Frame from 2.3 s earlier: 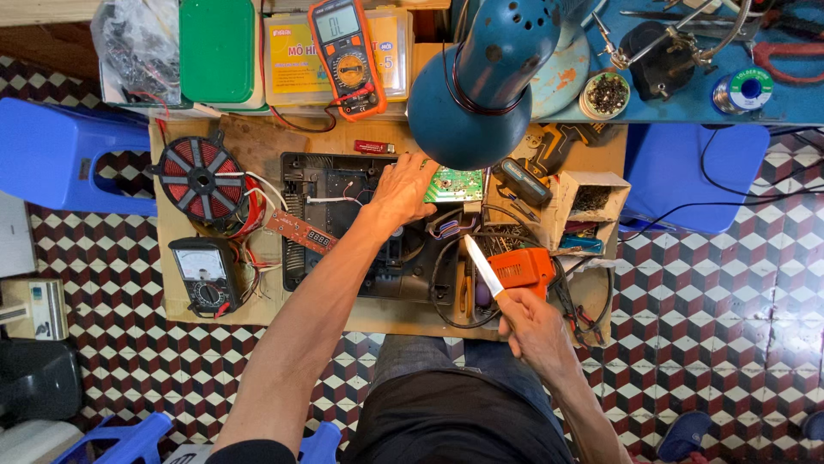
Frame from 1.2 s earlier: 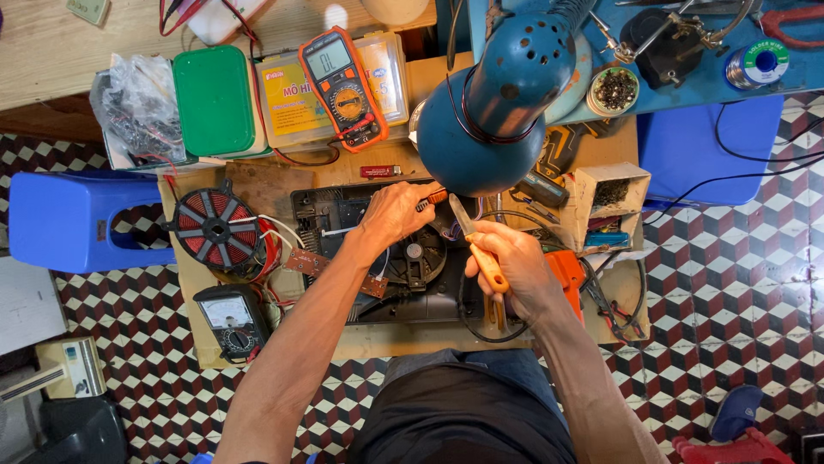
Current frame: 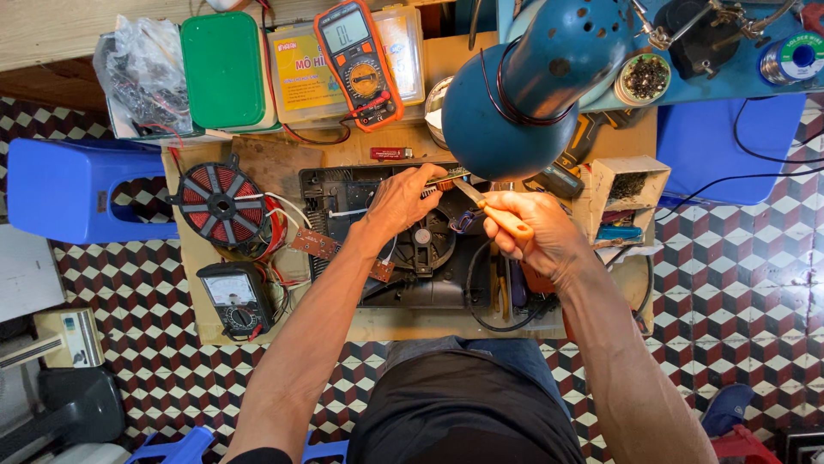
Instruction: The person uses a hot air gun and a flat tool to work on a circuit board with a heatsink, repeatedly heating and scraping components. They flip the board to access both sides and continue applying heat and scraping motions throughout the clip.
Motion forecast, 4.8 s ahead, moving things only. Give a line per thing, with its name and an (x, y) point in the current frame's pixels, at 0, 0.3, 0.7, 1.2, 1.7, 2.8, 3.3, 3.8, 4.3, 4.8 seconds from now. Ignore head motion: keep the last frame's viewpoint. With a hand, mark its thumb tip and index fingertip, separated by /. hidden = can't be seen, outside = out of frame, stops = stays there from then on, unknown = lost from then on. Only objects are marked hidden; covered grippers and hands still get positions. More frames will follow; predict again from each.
circuit board with heatsink: (445, 182) (442, 182) (445, 182) (455, 189) (465, 192) (482, 208) (471, 201) (473, 201) (473, 203) (464, 205)
knife with orange handle: (492, 210) (492, 202) (493, 200) (586, 220) (533, 227) (524, 225) (516, 229) (519, 234) (527, 238) (536, 242)
left hand: (436, 195)/(440, 171) (436, 193)/(439, 170) (440, 202)/(438, 171) (438, 196)/(453, 179) (451, 190)/(469, 169) (470, 191)/(459, 178) (473, 191)/(458, 187) (471, 196)/(460, 186) (447, 189)/(468, 187) (436, 179)/(464, 181)
right hand: (497, 195)/(484, 205) (502, 183)/(489, 195) (498, 184)/(490, 194) (563, 219)/(548, 228) (506, 190)/(496, 192) (495, 187)/(496, 203) (487, 196)/(495, 209) (498, 198)/(492, 208) (512, 209)/(494, 222) (548, 219)/(515, 224)

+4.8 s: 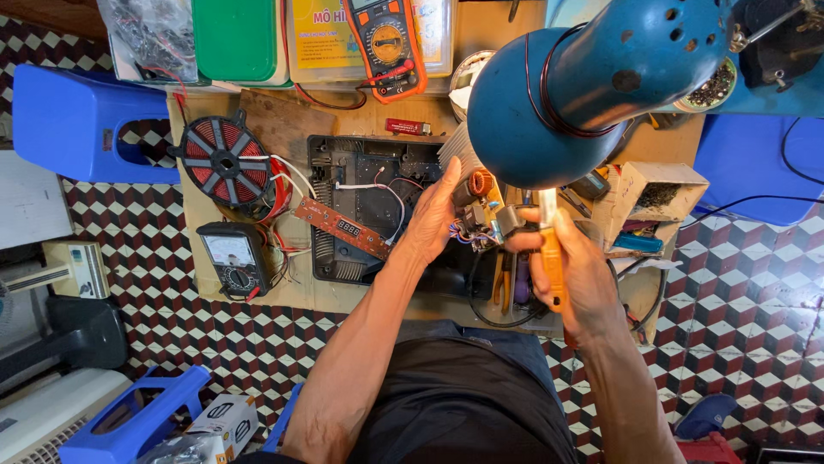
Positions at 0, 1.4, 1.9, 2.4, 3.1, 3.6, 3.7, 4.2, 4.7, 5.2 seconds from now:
circuit board with heatsink: (478, 191) (485, 197) (480, 197) (480, 191) (458, 202) (463, 201) stops
knife with orange handle: (551, 245) (598, 224) (592, 220) (576, 234) (520, 266) (522, 269) (522, 269) stops
left hand: (451, 160)/(481, 164) (494, 169)/(477, 164) (499, 181)/(477, 160) (447, 133)/(476, 132) (421, 142)/(464, 179) (422, 145)/(460, 170) (421, 144)/(460, 172) (417, 147)/(461, 169) (418, 140)/(463, 165) (427, 137)/(469, 168)
right hand: (569, 222)/(531, 220) (527, 215)/(542, 213) (522, 211)/(547, 214) (515, 215)/(537, 225) (497, 229)/(488, 224) (501, 234)/(490, 236) (500, 231)/(491, 233) (499, 231)/(490, 232) (498, 221)/(477, 225) (500, 226)/(479, 211)

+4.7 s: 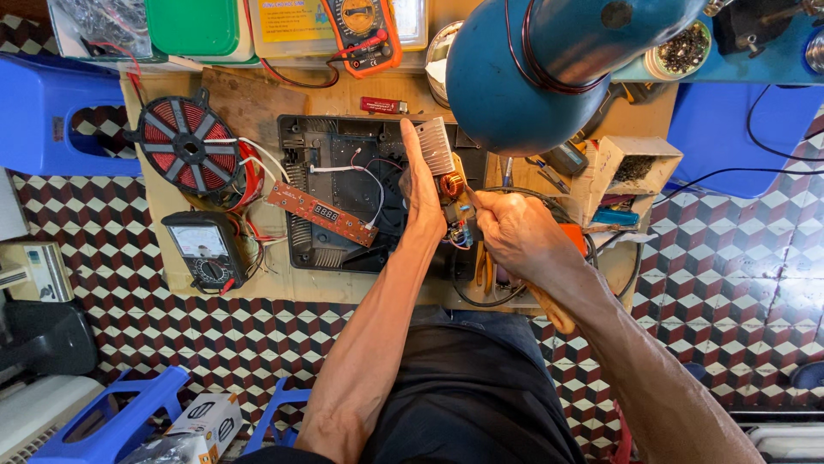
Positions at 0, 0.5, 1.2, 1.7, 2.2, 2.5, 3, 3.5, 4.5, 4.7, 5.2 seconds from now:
knife with orange handle: (512, 254) (517, 255) (525, 262) (526, 263) (518, 261) (518, 263) (521, 267) (518, 265) (518, 236) (520, 230) (523, 220)
left hand: (401, 123)/(448, 149) (410, 120)/(454, 151) (417, 118)/(455, 149) (420, 115)/(457, 144) (405, 126)/(447, 150) (424, 112)/(455, 146) (437, 113)/(464, 147) (416, 127)/(456, 153) (394, 117)/(435, 133) (409, 103)/(443, 134) (414, 96)/(440, 120)
right hand: (486, 204)/(465, 209) (488, 208)/(467, 195) (479, 210)/(470, 199) (477, 214)/(465, 207) (478, 211)/(465, 198) (475, 216)/(457, 203) (476, 218)/(463, 206) (473, 212)/(464, 206) (495, 218)/(487, 209) (496, 214)/(493, 212) (504, 216)/(514, 227)

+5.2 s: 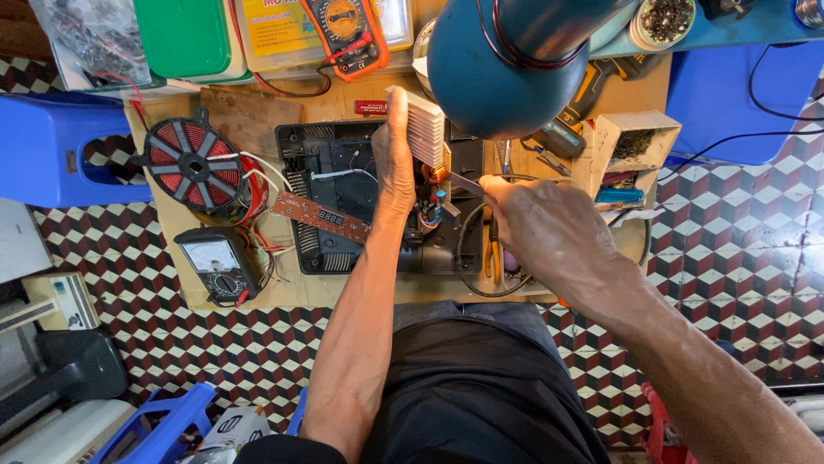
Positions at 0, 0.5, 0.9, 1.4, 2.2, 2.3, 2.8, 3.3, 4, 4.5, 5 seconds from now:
circuit board with heatsink: (430, 165) (415, 155) (420, 151) (420, 150) (422, 152) (423, 148) (383, 195) (407, 168) (393, 154) (408, 152) (414, 147)
knife with orange handle: (515, 209) (499, 200) (500, 202) (505, 201) (501, 198) (501, 199) (545, 108) (638, 12) outside outside outside
blue desk lamp: (525, 41) (525, 41) (525, 41) (525, 41) (525, 41) (525, 41) (525, 41) (525, 41) outside outside outside
left hand: (396, 97)/(426, 118) (349, 108)/(396, 131) (356, 98)/(401, 124) (376, 83)/(398, 84) (353, 103)/(401, 127) (359, 89)/(404, 125) (350, 152)/(386, 170) (346, 97)/(405, 127) (336, 89)/(397, 113) (368, 95)/(416, 106) (374, 92)/(424, 100)
right hand: (495, 207)/(507, 217) (493, 211)/(484, 178) (496, 207)/(484, 179) (496, 210)/(491, 185) (501, 206)/(487, 174) (500, 209)/(487, 174) (570, 163)/(569, 153) (621, 10)/(627, 18) outside outside outside

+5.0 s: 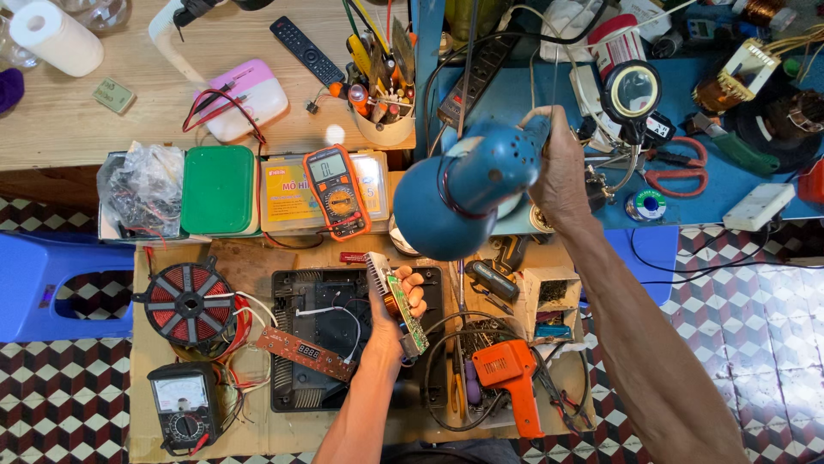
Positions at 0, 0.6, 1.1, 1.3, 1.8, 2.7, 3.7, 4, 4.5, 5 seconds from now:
circuit board with heatsink: (398, 304) (405, 301) (411, 301) (405, 308) (389, 318) (382, 325) (429, 307) (427, 303) (427, 306) (434, 302)
knife with orange handle: (555, 106) (547, 109) (594, 236) (581, 265) (575, 257) (584, 223) (488, 351) (483, 342) (485, 341) (494, 339)
blue desk lamp: (463, 188) (511, 216) (512, 209) stops
small round tin of solder scraps: (541, 220) (541, 220) (541, 220) (541, 220) (551, 214) (566, 206) stops
left hand: (370, 266)/(405, 271) (381, 262)/(416, 270) (390, 258)/(430, 265) (395, 266)/(425, 268) (377, 280)/(408, 278) (361, 286)/(392, 281) (408, 262)/(426, 282) (404, 258)/(422, 271) (408, 264)/(414, 280) (420, 278)/(416, 285)
right hand: (512, 130)/(529, 125) (509, 117)/(523, 111) (576, 241)/(576, 230) (562, 266)/(577, 256) (563, 256)/(569, 255) (568, 201)/(558, 206) (490, 359)/(483, 336) (486, 351)/(475, 320) (487, 345)/(483, 322) (492, 341)/(483, 321)

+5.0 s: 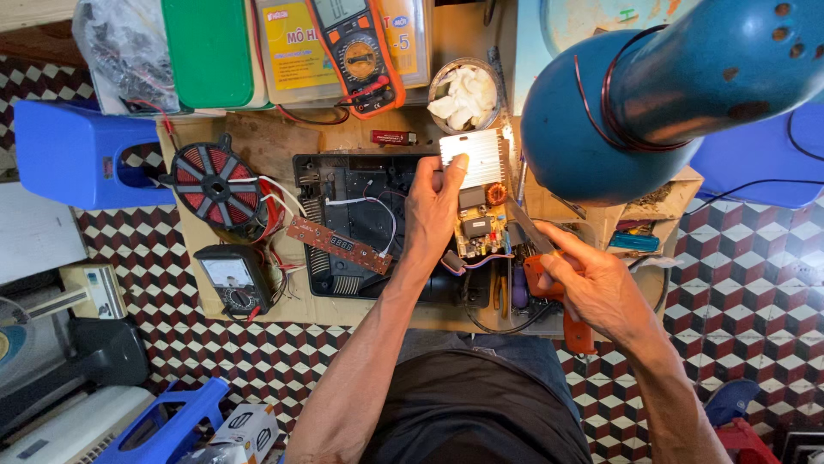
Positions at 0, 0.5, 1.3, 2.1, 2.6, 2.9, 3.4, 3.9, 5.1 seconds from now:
circuit board with heatsink: (478, 195) (472, 191) (467, 193) (467, 202) (464, 208) (447, 200) (427, 199) (434, 199) (451, 202)
knife with orange handle: (548, 253) (546, 250) (548, 250) (546, 253) (556, 255) (540, 258) (496, 268) (500, 264) (506, 263)
left hand: (461, 163)/(457, 166) (449, 163)/(453, 166) (438, 157)/(448, 161) (454, 157)/(448, 176) (453, 160)/(445, 184) (431, 151)/(454, 161) (401, 148)/(433, 166) (399, 152)/(429, 160) (427, 145)/(446, 164)
right hand: (545, 258)/(540, 225) (541, 255)/(535, 219) (545, 256)/(537, 222) (544, 258)/(533, 227) (553, 253)/(539, 232) (540, 259)/(528, 230) (495, 278)/(483, 241) (498, 268)/(488, 237) (504, 265)/(494, 233)

